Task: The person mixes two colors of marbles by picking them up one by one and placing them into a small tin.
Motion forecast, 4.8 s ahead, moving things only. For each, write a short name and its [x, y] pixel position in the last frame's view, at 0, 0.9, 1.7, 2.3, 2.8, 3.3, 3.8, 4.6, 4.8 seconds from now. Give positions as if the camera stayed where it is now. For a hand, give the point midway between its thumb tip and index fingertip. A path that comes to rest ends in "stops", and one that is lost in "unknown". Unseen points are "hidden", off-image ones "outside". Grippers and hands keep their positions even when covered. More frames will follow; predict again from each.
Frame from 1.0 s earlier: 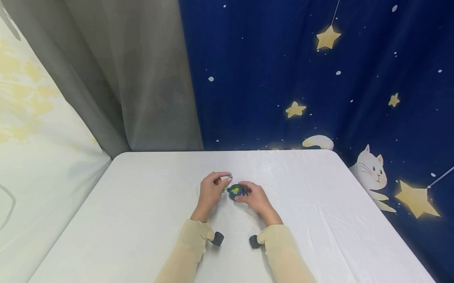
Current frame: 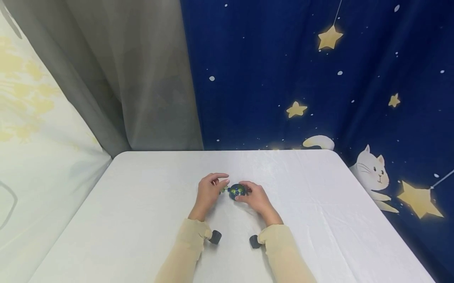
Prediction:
blue glass marble: hidden [219, 192] [219, 192] [219, 192] [218, 192] [219, 191] [220, 189] [225, 186] [225, 185]
left hand: [224, 179] [219, 184] [217, 191] [215, 194] [215, 194] [215, 192] [217, 189] [221, 186] [221, 185]

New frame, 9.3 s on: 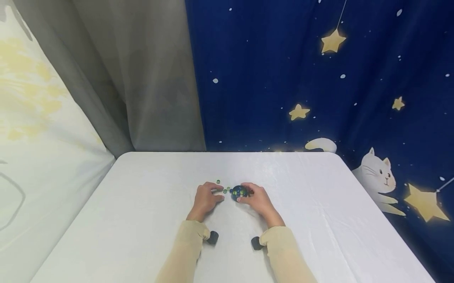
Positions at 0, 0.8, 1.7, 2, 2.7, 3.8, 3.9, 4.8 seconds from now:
green glass marble: [219, 191] [218, 190] [218, 185] [218, 184] [222, 180] [232, 181] [233, 182] hidden
left hand: [219, 193] [219, 191] [217, 187] [216, 184] [218, 180] [229, 182] stops

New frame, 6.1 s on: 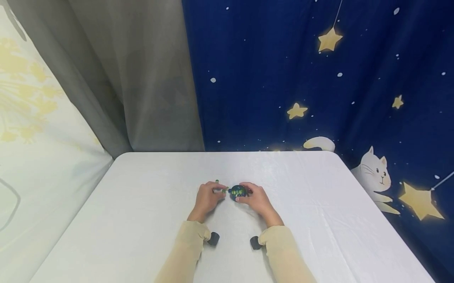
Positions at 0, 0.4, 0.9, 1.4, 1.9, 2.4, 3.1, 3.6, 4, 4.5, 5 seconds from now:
green glass marble: [223, 191] [223, 192] [223, 193] [223, 193] [223, 190] [223, 188] [225, 185] [228, 182] [231, 181] [233, 180] hidden
left hand: [222, 192] [222, 194] [222, 195] [222, 195] [221, 192] [221, 188] [222, 184] [225, 182] [228, 182] stops

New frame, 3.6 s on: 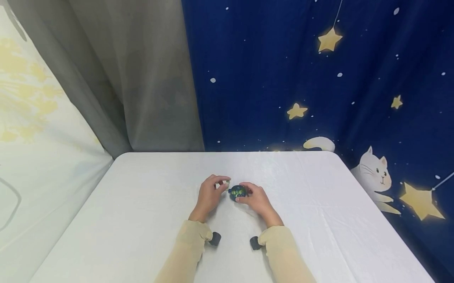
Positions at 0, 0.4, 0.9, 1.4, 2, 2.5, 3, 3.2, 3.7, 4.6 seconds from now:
left hand: [225, 182] [228, 182] [230, 182] [231, 181] [222, 183] [219, 184] [219, 187] [220, 188] [218, 189] [216, 188]

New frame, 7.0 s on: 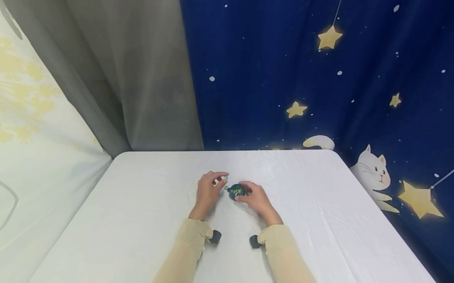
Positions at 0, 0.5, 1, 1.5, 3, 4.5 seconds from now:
left hand: [223, 177] [227, 179] [231, 181] [227, 180] [224, 191] [221, 193]

